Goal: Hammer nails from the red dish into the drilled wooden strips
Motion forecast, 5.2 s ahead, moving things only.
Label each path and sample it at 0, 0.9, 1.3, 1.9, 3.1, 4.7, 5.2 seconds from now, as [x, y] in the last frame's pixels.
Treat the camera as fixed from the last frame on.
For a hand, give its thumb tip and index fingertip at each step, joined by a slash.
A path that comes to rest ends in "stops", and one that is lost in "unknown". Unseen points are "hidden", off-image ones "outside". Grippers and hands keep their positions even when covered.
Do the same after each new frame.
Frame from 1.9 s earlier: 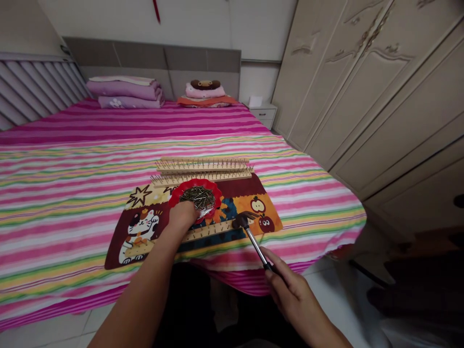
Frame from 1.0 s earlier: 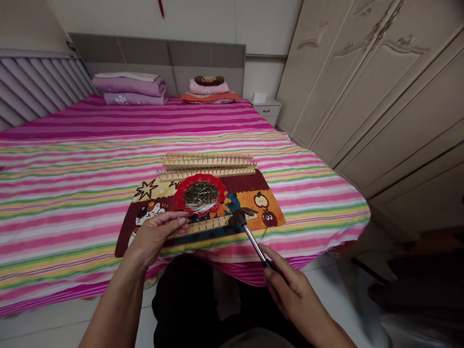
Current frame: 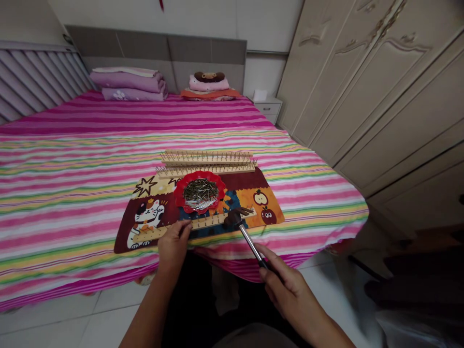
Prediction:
claw hammer with metal shaft and black grip: [248, 239] [217, 234] [254, 227] [256, 233] [246, 239] [235, 228] [258, 230]
left hand: [189, 225]/[190, 222] [191, 228]/[191, 227] [188, 206]/[190, 204] [198, 203]/[199, 207] [182, 226]/[181, 227] [180, 227]/[182, 224] [193, 205]/[194, 207]
right hand: [260, 267]/[251, 243] [231, 260]/[218, 237] [265, 253]/[258, 235] [266, 254]/[259, 237] [255, 262]/[249, 243] [248, 255]/[238, 232] [268, 255]/[262, 238]

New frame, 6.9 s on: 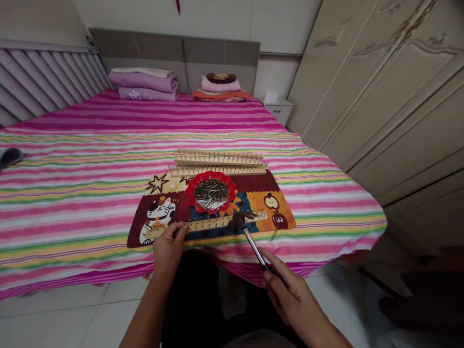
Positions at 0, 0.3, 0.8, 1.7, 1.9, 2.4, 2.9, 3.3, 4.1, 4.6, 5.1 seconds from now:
claw hammer with metal shaft and black grip: [252, 242] [232, 238] [202, 239] [270, 236] [270, 236] [259, 237] [256, 239] [219, 238] [252, 232] [268, 232] [267, 235]
small metal nail: hidden hidden hidden hidden hidden [176, 223] [182, 226] [184, 228] [187, 224] hidden hidden
left hand: [187, 226]/[187, 226] [188, 228]/[190, 228] [188, 231]/[191, 231] [205, 201]/[206, 203] [206, 198]/[206, 201] [177, 223]/[175, 225] [182, 228]/[181, 229] [182, 231]/[183, 230] [183, 224]/[183, 221] [204, 203]/[205, 204] [208, 202]/[209, 205]
right hand: [264, 269]/[256, 248] [247, 265]/[236, 242] [218, 262]/[202, 237] [282, 263]/[274, 245] [282, 263]/[273, 245] [272, 266]/[264, 246] [268, 269]/[260, 247] [236, 266]/[224, 243] [263, 261]/[255, 239] [280, 258]/[272, 240] [278, 259]/[270, 244]

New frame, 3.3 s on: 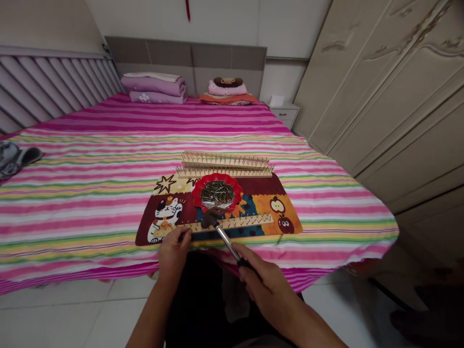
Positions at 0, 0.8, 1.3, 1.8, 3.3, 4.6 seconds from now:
claw hammer with metal shaft and black grip: [225, 239] [258, 235] [274, 236] [273, 238] [265, 247] [254, 249]
left hand: [188, 231]/[189, 230] [190, 224]/[190, 221] [210, 204]/[210, 205] [214, 203]/[214, 206] [166, 287]/[168, 293] [180, 231]/[180, 234]
right hand: [242, 268]/[230, 244] [269, 264]/[261, 242] [286, 262]/[278, 244] [285, 263]/[276, 247] [278, 278]/[269, 255] [268, 279]/[260, 256]

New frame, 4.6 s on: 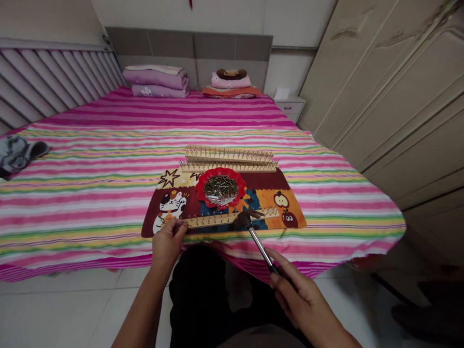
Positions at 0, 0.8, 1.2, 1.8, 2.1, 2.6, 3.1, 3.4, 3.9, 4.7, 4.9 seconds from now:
claw hammer with metal shaft and black grip: [258, 242] [212, 235] [203, 236] [275, 240] [279, 242] [272, 244] [262, 246] [262, 247] [257, 247] [219, 235] [205, 233]
small metal nail: hidden hidden hidden hidden hidden [188, 200] [174, 219] [177, 220] [180, 221] [183, 223] [184, 223]
left hand: [184, 223]/[184, 226] [188, 227]/[189, 230] [188, 227]/[190, 229] [208, 200]/[209, 202] [213, 196]/[214, 200] [188, 204]/[188, 200] [176, 222]/[173, 218] [178, 222]/[175, 220] [180, 222]/[177, 220] [183, 226]/[184, 226] [183, 227]/[185, 227]
right hand: [272, 271]/[264, 249] [227, 258]/[212, 234] [221, 260]/[203, 232] [287, 269]/[278, 248] [293, 270]/[281, 251] [286, 273]/[276, 251] [275, 277]/[267, 252] [276, 277]/[267, 253] [271, 277]/[261, 253] [235, 262]/[224, 238] [224, 259]/[207, 234]

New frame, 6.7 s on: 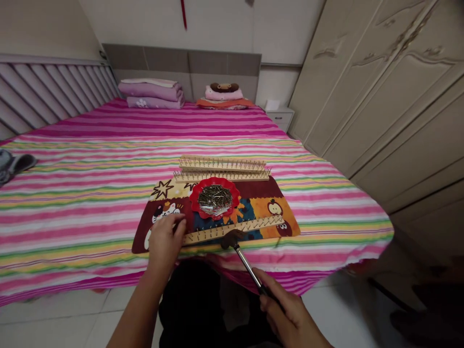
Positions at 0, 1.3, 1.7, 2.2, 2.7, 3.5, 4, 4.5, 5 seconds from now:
claw hammer with metal shaft and black grip: [245, 261] [257, 263] [252, 264] [247, 264] [229, 256] [214, 246] [256, 268] [262, 267] [257, 271]
small metal nail: hidden [211, 202] [178, 233] [180, 240] [183, 239] [184, 239] hidden hidden hidden
left hand: [183, 221]/[183, 218] [211, 203]/[210, 205] [179, 233]/[172, 233] [181, 241]/[178, 240] [183, 243]/[181, 241] [183, 242]/[183, 240] [204, 214]/[206, 212] [215, 210]/[218, 212] [219, 201]/[215, 203]
right hand: [261, 294]/[250, 266] [273, 296]/[260, 272] [267, 297]/[257, 271] [263, 297]/[253, 272] [246, 290]/[236, 261] [232, 279]/[221, 251] [274, 303]/[261, 276] [280, 301]/[265, 275] [276, 306]/[261, 277]

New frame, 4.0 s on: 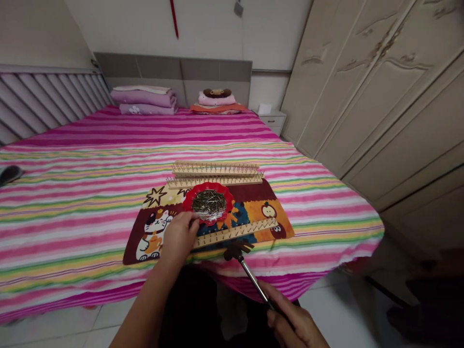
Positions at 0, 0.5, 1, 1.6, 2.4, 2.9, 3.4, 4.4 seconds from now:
claw hammer with metal shaft and black grip: [249, 274] [256, 272] [251, 276] [246, 280] [241, 282] [240, 282] [203, 266] [234, 282]
small metal nail: hidden hidden [208, 207] [165, 239] [164, 249] [168, 249] [171, 249] hidden
left hand: [196, 220]/[199, 218] [209, 215]/[212, 217] [212, 207]/[208, 208] [161, 244]/[164, 233] [163, 250]/[159, 250] [167, 250]/[166, 249] [170, 252]/[170, 250] [169, 243]/[169, 238]
right hand: [268, 309]/[255, 281] [274, 306]/[260, 279] [269, 311]/[255, 282] [264, 316]/[252, 286] [259, 319]/[248, 285] [258, 319]/[247, 287] [223, 296]/[210, 269] [254, 318]/[238, 285]

